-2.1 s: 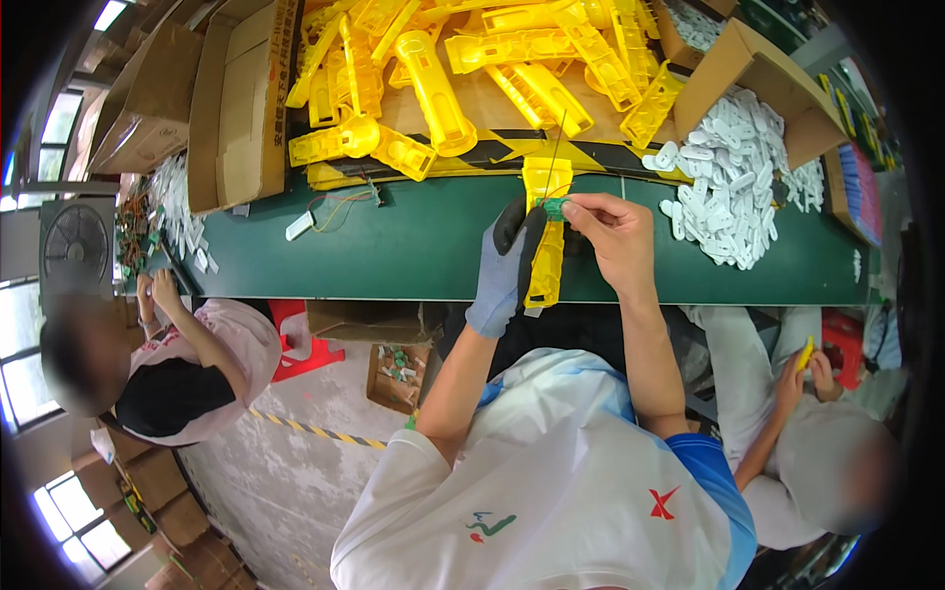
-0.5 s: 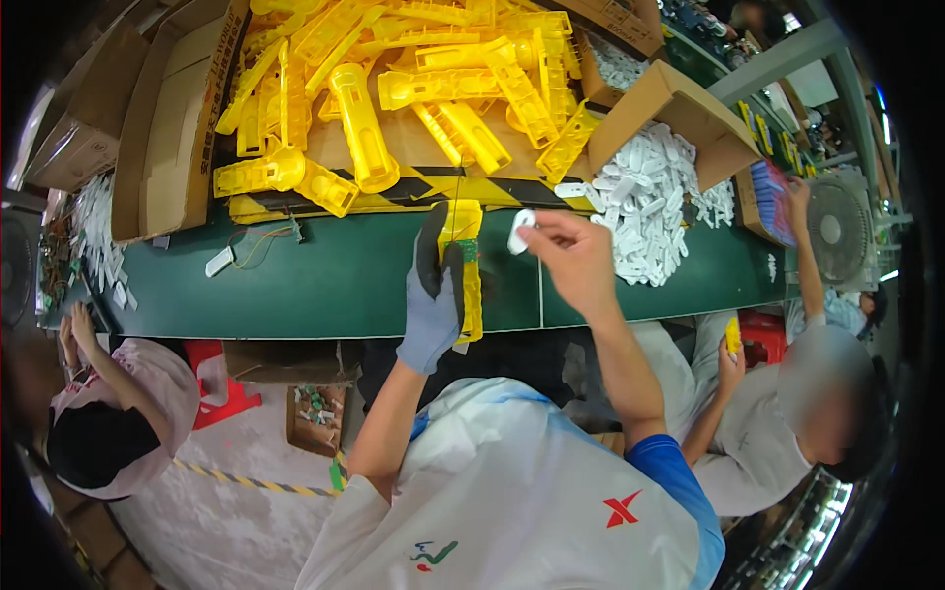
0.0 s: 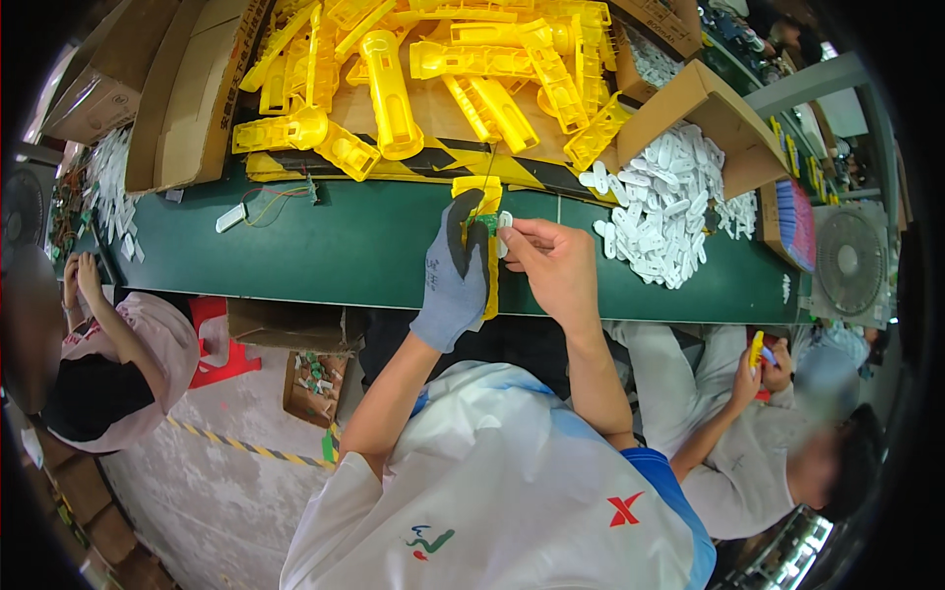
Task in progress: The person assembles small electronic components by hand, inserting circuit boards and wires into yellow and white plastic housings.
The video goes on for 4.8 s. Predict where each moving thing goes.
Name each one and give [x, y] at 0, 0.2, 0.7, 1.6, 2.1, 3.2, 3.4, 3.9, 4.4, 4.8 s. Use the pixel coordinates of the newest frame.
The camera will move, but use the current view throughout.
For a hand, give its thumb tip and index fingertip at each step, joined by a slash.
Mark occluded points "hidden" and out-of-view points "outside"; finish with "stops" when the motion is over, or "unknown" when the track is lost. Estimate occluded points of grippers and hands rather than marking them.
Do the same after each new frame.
yellow plastic housing: [486, 249] [488, 250] [484, 250] [487, 258] [519, 274] [748, 268] stops
green circuit board with wires: [486, 224] [489, 227] [483, 222] [490, 229] [516, 265] [754, 254] stops
small white plastic cover: [503, 232] [503, 230] [493, 224] [497, 228] [530, 259] hidden hidden hidden hidden hidden
green circuit board with wires: [312, 190] [312, 190] [312, 190] [312, 190] [312, 190] [467, 260] [484, 251] [466, 230] [460, 231] [475, 245]
left hand: [480, 230]/[473, 197] [480, 235]/[476, 205] [481, 237]/[475, 212] [477, 239]/[480, 222] [511, 290]/[501, 231] [469, 248]/[476, 219] [484, 252]/[490, 219] [481, 252]/[494, 213] [475, 253]/[491, 214] [480, 245]/[487, 210]
right hand: [507, 234]/[505, 224] [504, 243]/[499, 228] [490, 247]/[490, 211] [496, 245]/[492, 218] [504, 305]/[539, 240] [515, 285]/[521, 261] [532, 273]/[538, 250] [530, 254]/[532, 217] [519, 253]/[524, 241] [527, 257]/[533, 248]

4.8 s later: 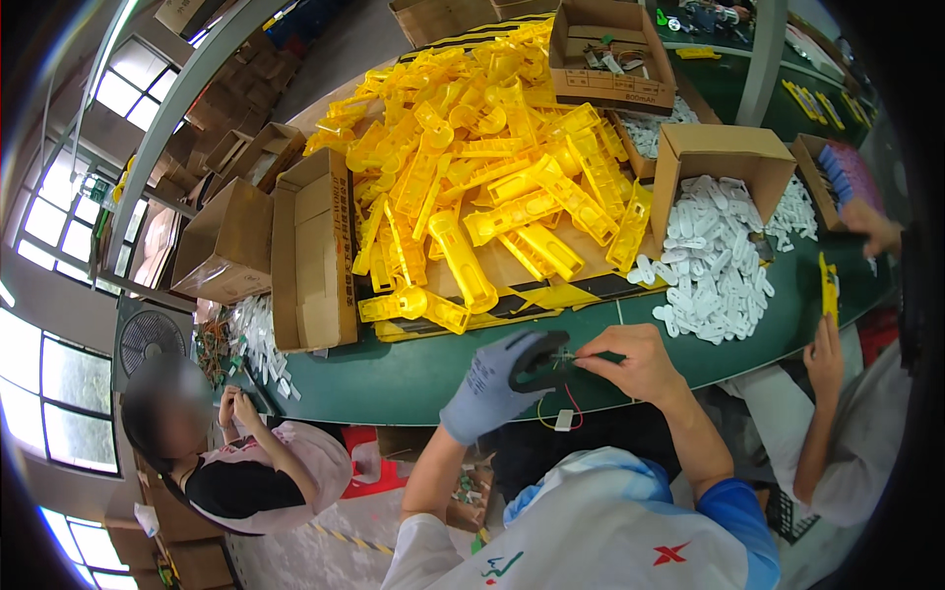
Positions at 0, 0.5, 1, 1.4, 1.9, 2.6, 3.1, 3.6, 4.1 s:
yellow plastic housing: [462, 261] [441, 281] [559, 335] [558, 337] [558, 339] [562, 333] [559, 319] [561, 308] [564, 323]
green circuit board with wires: [563, 358] [584, 354] [567, 314] [570, 315] [559, 323] [568, 319] [569, 318] [563, 299] [566, 304]
small white plastic cover: hidden hidden hidden hidden hidden [648, 255] [590, 305] [581, 306] [578, 301]
left hand: [545, 365]/[543, 339] [447, 277]/[416, 251] [533, 323]/[549, 295] [542, 326]/[552, 303] [550, 333]/[546, 316] [554, 320]/[549, 299] [567, 331]/[557, 302] [560, 321]/[538, 287] [562, 314]/[551, 294]
right hand: [584, 364]/[586, 356] [600, 355]/[602, 349] [574, 312]/[572, 306] [575, 315]/[577, 311] [569, 321]/[583, 318] [657, 272]/[658, 261] [601, 293]/[607, 290] [583, 294]/[588, 293] [582, 319]/[576, 298]

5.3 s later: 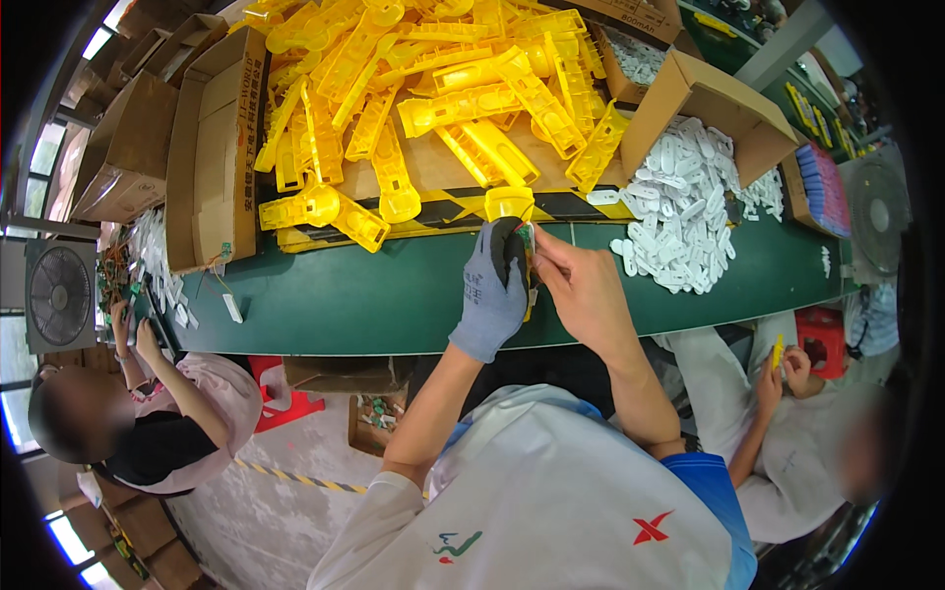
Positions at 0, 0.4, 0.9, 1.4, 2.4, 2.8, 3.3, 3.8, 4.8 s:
yellow plastic housing: [520, 255] [518, 264] [511, 272] [514, 273] [532, 272] [543, 257] [545, 301] [775, 259] [776, 267]
green circuit board with wires: [524, 235] [518, 241] [513, 247] [510, 249] [532, 257] [549, 248] [552, 285] [778, 251] [780, 252]
small white plastic cover: [532, 236] [531, 241] [531, 242] [530, 244] [551, 251] [573, 236] [570, 271] hidden hidden
green circuit board with wires: [226, 249] [226, 249] [226, 249] [226, 249] [226, 249] [226, 249] [226, 249] [226, 249] [526, 249]
left hand: [513, 253]/[513, 223] [516, 252]/[515, 227] [518, 251]/[516, 236] [514, 253]/[511, 231] [538, 257]/[514, 217] [555, 263]/[515, 215] [552, 315]/[500, 237] [240, 307]/[221, 300] [482, 345]/[478, 313]
right hand: [541, 258]/[533, 225] [536, 265]/[529, 238] [532, 265]/[526, 238] [534, 268]/[529, 235] [555, 275]/[549, 239] [551, 298]/[580, 227] [565, 333]/[586, 276] [772, 268]/[784, 268] [561, 265]/[533, 255]

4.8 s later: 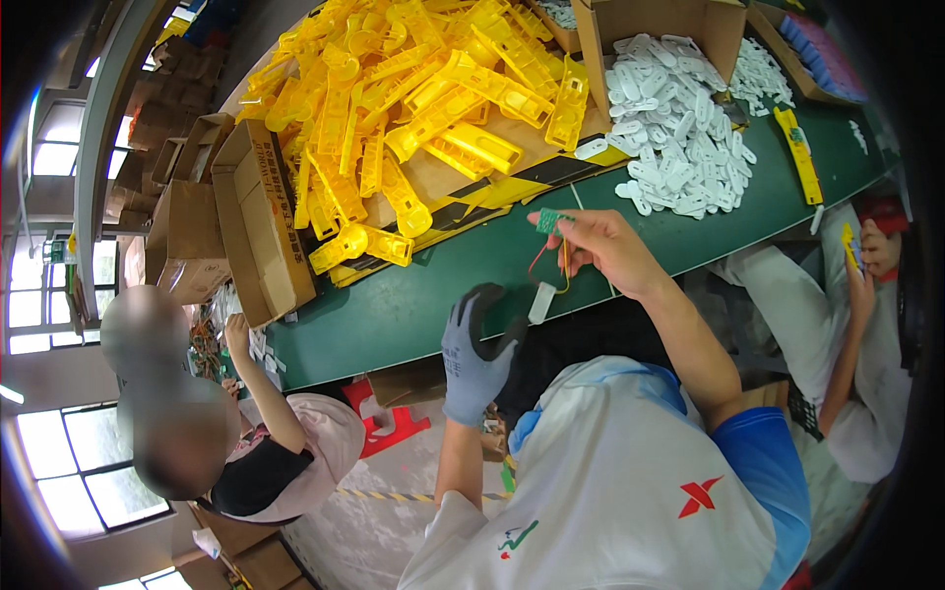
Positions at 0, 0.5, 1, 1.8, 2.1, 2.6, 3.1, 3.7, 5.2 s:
green circuit board with wires: [552, 223] [530, 252] [533, 249] [540, 249] [556, 269] [544, 274] [490, 237] [428, 258] [517, 237]
left hand: [519, 322]/[505, 292] [522, 276]/[516, 251] [521, 249]/[521, 235] [517, 256]/[516, 242] [527, 280]/[524, 264] [515, 275]/[511, 271] [469, 248]/[463, 221] [421, 267]/[424, 248] [490, 273]/[482, 254]
right hand: [560, 225]/[536, 225] [551, 250]/[539, 238] [550, 255]/[543, 244] [549, 254]/[542, 242] [557, 269]/[550, 256] [543, 279]/[535, 271] [503, 264]/[486, 256] [521, 336]/[507, 338] [510, 247]/[509, 234]

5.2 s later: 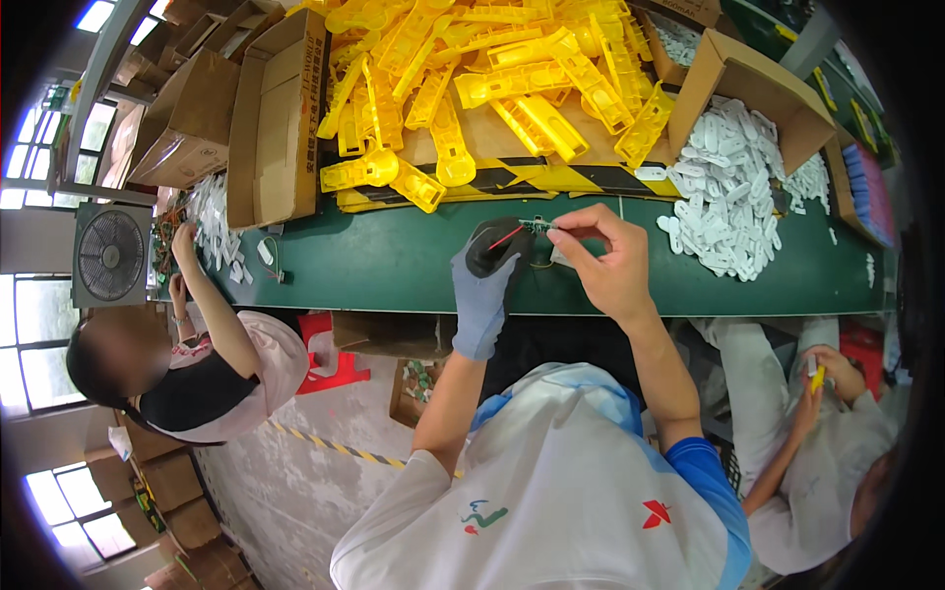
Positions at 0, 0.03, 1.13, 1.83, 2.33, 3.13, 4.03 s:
yellow plastic housing: [449, 143] [449, 143] [446, 231] [528, 259] [529, 250] [543, 251] [544, 247]
green circuit board with wires: [537, 226] [538, 226] [563, 280] [544, 268] [552, 249] [553, 227] [554, 223]
left hand: [515, 252]/[513, 230] [513, 252]/[511, 231] [418, 236]/[402, 194] [496, 233]/[516, 211] [510, 217]/[518, 195] [520, 222]/[537, 216] [527, 226]/[531, 218]
right hand: [555, 235]/[559, 222] [556, 237]/[559, 224] [579, 283]/[576, 264] [556, 278]/[546, 266] [569, 260]/[568, 249] [566, 225]/[563, 222] [571, 221]/[568, 221]

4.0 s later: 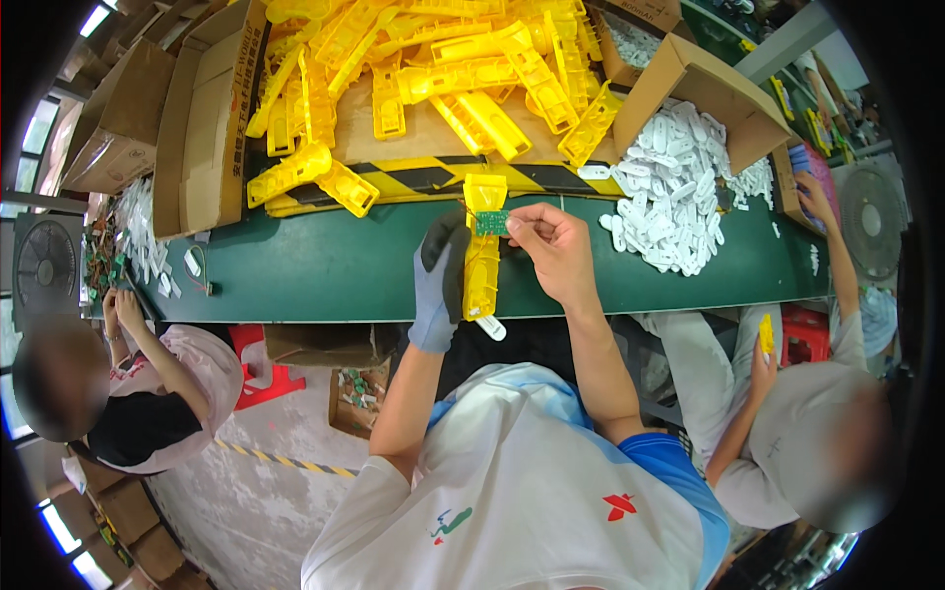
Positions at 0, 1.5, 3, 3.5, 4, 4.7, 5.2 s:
yellow plastic housing: [483, 248] [470, 257] [480, 264] [484, 265] [485, 262] [493, 260] [501, 258]
green circuit board with wires: [493, 223] [463, 231] [478, 235] [480, 236] [474, 235] [485, 234] [497, 231]
small white plastic cover: [594, 173] [588, 175] [521, 246] [521, 245] [517, 253] [502, 231] [510, 235]
left hand: [464, 226]/[468, 217] [475, 227]/[471, 221] [473, 233]/[476, 225] [478, 235]/[480, 224] [483, 235]/[476, 224] [482, 237]/[480, 224] [495, 244]/[489, 228]
right hand: [511, 220]/[507, 220] [590, 187]/[598, 177] [492, 241]/[499, 241] [497, 239]/[501, 240] [522, 236]/[523, 227] [502, 251]/[497, 217] [510, 255]/[506, 218]

